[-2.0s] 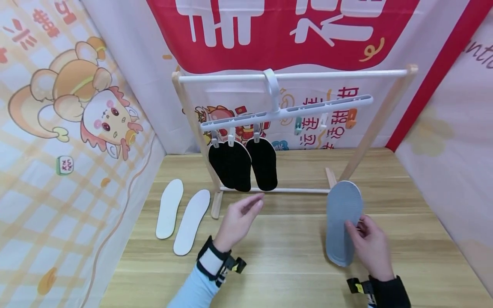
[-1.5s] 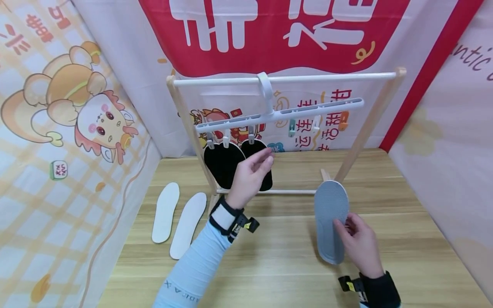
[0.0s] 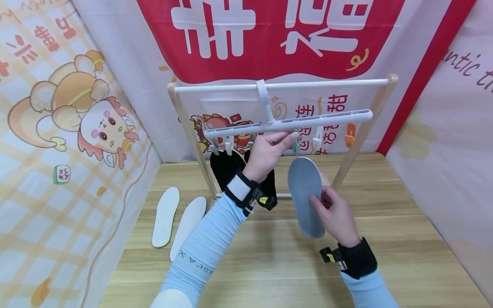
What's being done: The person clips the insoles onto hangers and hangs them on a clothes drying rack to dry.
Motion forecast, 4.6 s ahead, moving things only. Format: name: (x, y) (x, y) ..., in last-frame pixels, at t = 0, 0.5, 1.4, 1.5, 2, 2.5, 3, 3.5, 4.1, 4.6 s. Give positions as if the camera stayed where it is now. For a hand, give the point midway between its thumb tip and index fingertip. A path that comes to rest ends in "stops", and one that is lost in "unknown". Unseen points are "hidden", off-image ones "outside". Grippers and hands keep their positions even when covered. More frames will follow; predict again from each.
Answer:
gray insole: (306, 197) (303, 194) (297, 193) (297, 193) (298, 190) (298, 184) (293, 177) (289, 175) (282, 167) (282, 167)
left hand: (292, 134) (292, 136) (291, 135) (291, 135) (292, 135) (291, 137) (287, 140) (276, 153) (238, 175) (197, 204)
right hand: (308, 193) (306, 191) (301, 195) (301, 196) (302, 192) (300, 182) (296, 180) (294, 183) (300, 191) (319, 207)

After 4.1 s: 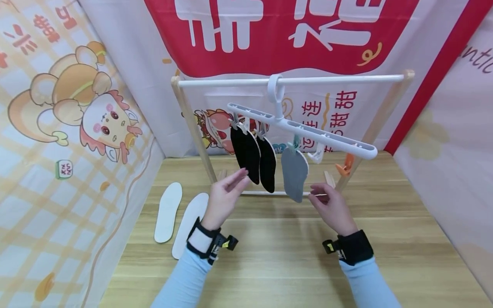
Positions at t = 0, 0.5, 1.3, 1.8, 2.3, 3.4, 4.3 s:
white insole with blue edge: (190, 224) (190, 224) (190, 224) (193, 219) (195, 217) (224, 207) (272, 209)
left hand: (243, 174) (200, 201) (176, 214) (187, 217) (186, 213) (217, 209) (265, 206)
right hand: (306, 191) (325, 207) (330, 224) (333, 229) (327, 220) (322, 169) (316, 138)

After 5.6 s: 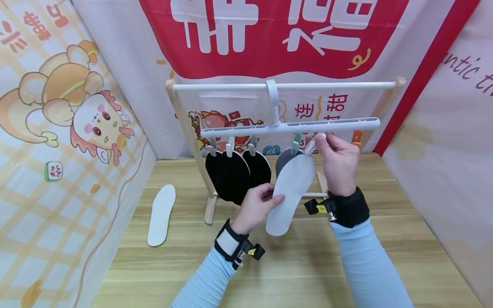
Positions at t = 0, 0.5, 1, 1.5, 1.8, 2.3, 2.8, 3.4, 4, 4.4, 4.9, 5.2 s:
white insole with blue edge: (290, 193) (294, 186) (299, 186) (300, 176) stops
off-white textured insole: (161, 215) (161, 215) (161, 215) (161, 215) (161, 215) (161, 215) (161, 215) (161, 215) (167, 208) (170, 211) (167, 207) (167, 202)
left hand: (280, 193) (283, 187) (289, 186) (286, 188) (280, 190) (249, 197) (207, 204) (175, 203) (154, 202) (162, 205) (155, 197) (155, 191)
right hand: (315, 131) (314, 131) (308, 136) (306, 139) (307, 144) (313, 167) (320, 195) (323, 210) (332, 218) (333, 220) (334, 212) (336, 203)

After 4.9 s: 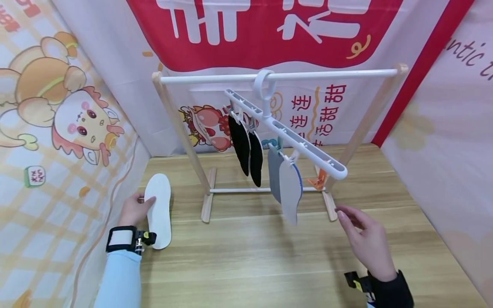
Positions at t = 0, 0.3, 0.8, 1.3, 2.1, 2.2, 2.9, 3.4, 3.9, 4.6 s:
off-white textured insole: (159, 210) (156, 208) (171, 212) (213, 229) (285, 222) (292, 220) (319, 213) (321, 212) (328, 212) (331, 201)
left hand: (149, 197) (148, 192) (166, 190) (209, 198) (273, 199) (278, 197) (302, 194) (306, 195) (314, 190) (307, 188)
right hand: (334, 209) (336, 201) (337, 184) (327, 174) (323, 160) (324, 158) (328, 153) (332, 149) (333, 148) (326, 152)

